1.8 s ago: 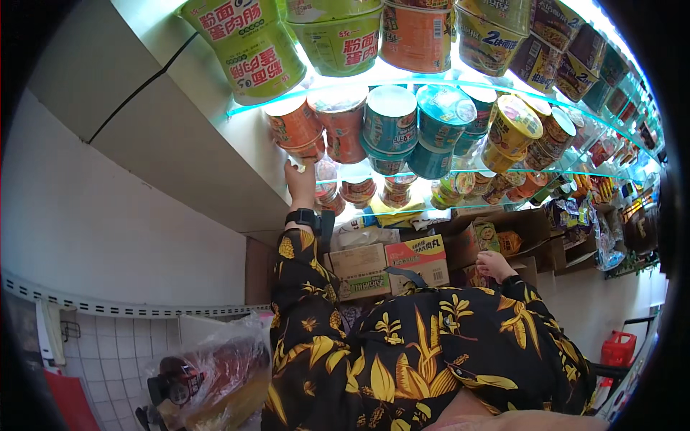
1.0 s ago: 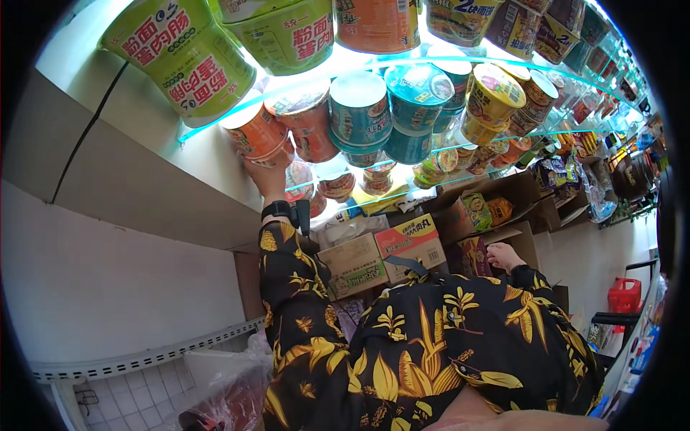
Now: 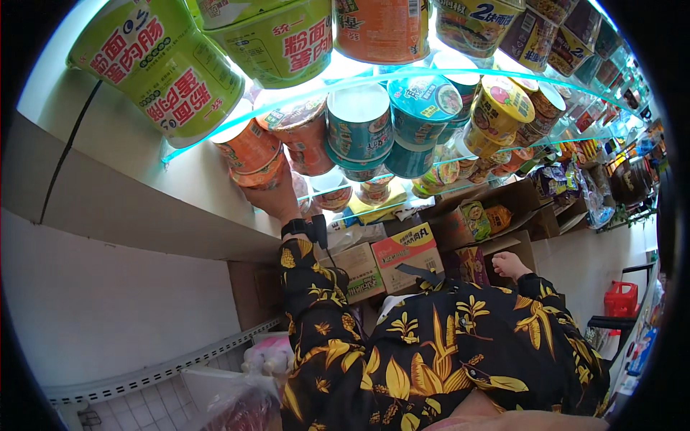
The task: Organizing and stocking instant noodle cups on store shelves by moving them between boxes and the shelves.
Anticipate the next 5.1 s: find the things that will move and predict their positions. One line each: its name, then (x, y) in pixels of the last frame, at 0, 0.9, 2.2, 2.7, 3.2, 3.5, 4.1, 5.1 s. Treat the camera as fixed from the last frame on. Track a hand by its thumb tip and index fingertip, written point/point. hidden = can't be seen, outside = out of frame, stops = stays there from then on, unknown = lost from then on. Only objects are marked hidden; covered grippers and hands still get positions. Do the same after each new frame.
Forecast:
orange noodle cup with white base: (247, 144) (242, 135) (245, 146) (249, 150) (250, 161) stops
left hand: (287, 162)/(240, 167) (272, 140)/(213, 144) (272, 146)/(213, 158) (242, 184)/(237, 177) (251, 196)/(250, 189) (254, 203)/(243, 199) (256, 203)/(236, 202) (267, 201)/(241, 196)
right hand: (494, 260)/(493, 260) (432, 232)/(427, 223) (283, 169)/(278, 132) (283, 176)/(285, 164) (284, 189)/(278, 164) (283, 186)/(281, 163) (301, 184)/(315, 159) (305, 183)/(322, 156)

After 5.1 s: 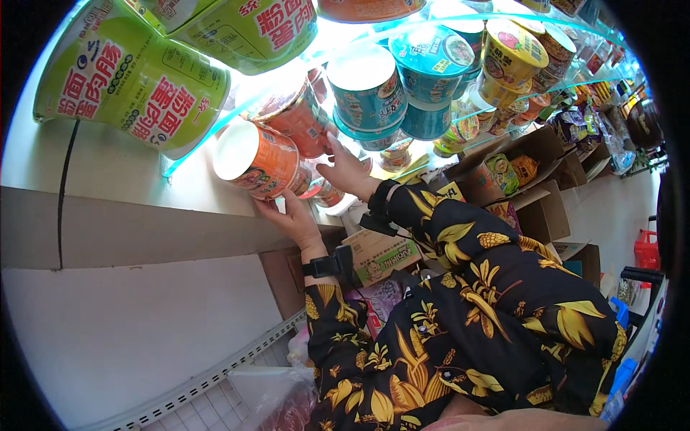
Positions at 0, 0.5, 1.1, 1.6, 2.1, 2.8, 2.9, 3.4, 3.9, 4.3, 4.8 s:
left hand: (284, 190)/(257, 190) (286, 188)/(256, 190) (289, 194)/(265, 197) (317, 196)/(299, 192) (349, 129)/(321, 120) (379, 140)/(326, 126) (381, 140)/(327, 125) (378, 141)/(325, 130) (385, 136)/(332, 123) (371, 162)/(342, 155) (416, 145)/(395, 134)
right hand: (321, 163)/(333, 132) (364, 181)/(360, 165) (380, 160)/(389, 130) (398, 159)/(400, 135) (378, 137)/(389, 99) (387, 139)/(394, 105) (394, 144)/(398, 112) (421, 140)/(424, 117) (436, 153)/(433, 135) (490, 115)/(498, 102) (457, 110)/(461, 86)

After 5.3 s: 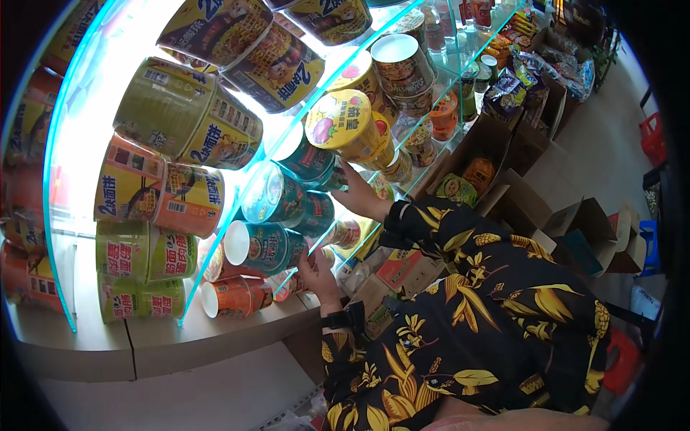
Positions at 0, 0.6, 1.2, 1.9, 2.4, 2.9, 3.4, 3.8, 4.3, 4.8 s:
left hand: (317, 254)/(307, 249) (305, 259)/(295, 251) (303, 219)/(272, 203) (303, 225)/(272, 213) (323, 242)/(303, 230) (339, 240)/(323, 225) (335, 251)/(322, 238) (341, 250)/(328, 237) (347, 252)/(336, 240) (362, 248)/(351, 234)
right hand: (332, 195)/(339, 162) (311, 197)/(308, 159) (303, 189)/(296, 151) (343, 203)/(336, 185) (377, 162)/(380, 143) (375, 175)/(374, 153) (406, 122)/(409, 113) (388, 130)/(392, 121) (380, 129)/(380, 119) (386, 134)/(384, 133)

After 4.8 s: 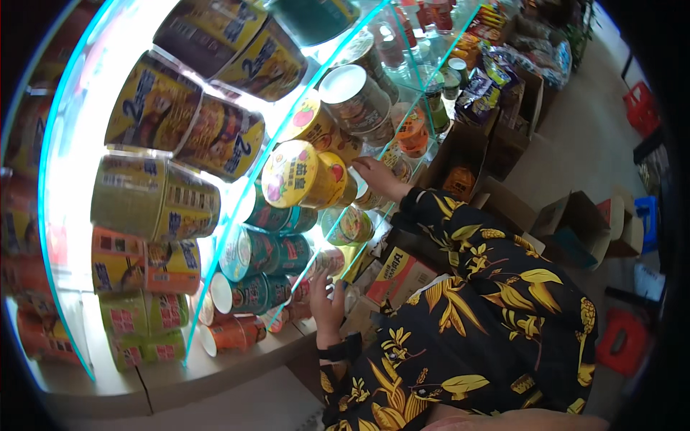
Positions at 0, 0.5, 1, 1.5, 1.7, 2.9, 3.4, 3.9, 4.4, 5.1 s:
left hand: (339, 283)/(328, 271) (329, 374)/(333, 356) outside outside outside (349, 330)/(352, 314) (308, 195)/(269, 180) (316, 186)/(276, 170) (314, 190)/(270, 175) (328, 168)/(281, 164)
right hand: (354, 166)/(354, 164) (406, 200)/(402, 199) (345, 202)/(352, 175) (359, 208)/(359, 198) (379, 213)/(377, 208) (481, 248)/(479, 244) (399, 206)/(394, 199) (389, 198)/(386, 189) (385, 202)/(382, 193) (393, 195)/(389, 190)

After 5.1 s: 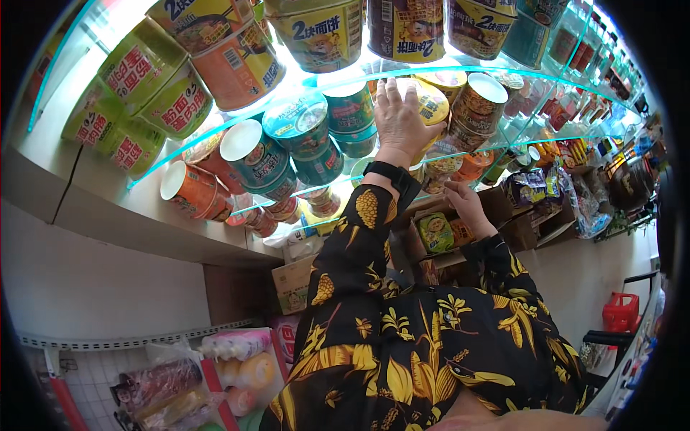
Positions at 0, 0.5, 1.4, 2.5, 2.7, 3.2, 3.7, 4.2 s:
yellow tomato noodle cup: (420, 110) (412, 112) (412, 109) (352, 193) (349, 199) (345, 200) (342, 204) (350, 204)
left hand: (442, 125)/(409, 88) (431, 131)/(400, 92) (422, 127)/(396, 94) (339, 211)/(319, 179) (334, 219)/(310, 187) (331, 228)/(294, 191) (325, 230)/(293, 195) (335, 229)/(298, 192)
right hand: (447, 190)/(443, 185) (435, 196)/(432, 190) (442, 208)/(440, 202) (405, 162)/(418, 130) (410, 161)/(423, 134) (434, 161)/(407, 169) (415, 165)/(399, 171) (419, 165)/(409, 168)

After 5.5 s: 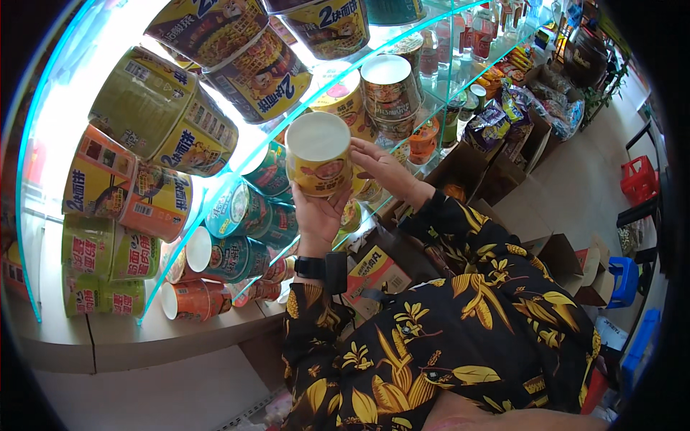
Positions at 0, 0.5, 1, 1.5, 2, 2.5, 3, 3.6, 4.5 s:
yellow tomato noodle cup: (319, 155) (321, 153) (312, 141) (314, 147) (317, 143) stops
left hand: (294, 181)/(321, 167) (306, 182)/(291, 164) (316, 168)/(299, 154) (315, 172)/(278, 162) (330, 174)/(297, 163) (337, 183)/(307, 168) (325, 212)/(308, 199) (300, 288)/(291, 278) (316, 311)/(312, 304)
right hand: (355, 153)/(344, 141) (360, 154)/(351, 143) (350, 151)/(347, 143) (352, 152)/(347, 144) (351, 154)/(346, 147) (356, 157)/(353, 143) (354, 166)/(355, 144) (342, 174)/(358, 145) (404, 250)/(410, 252)

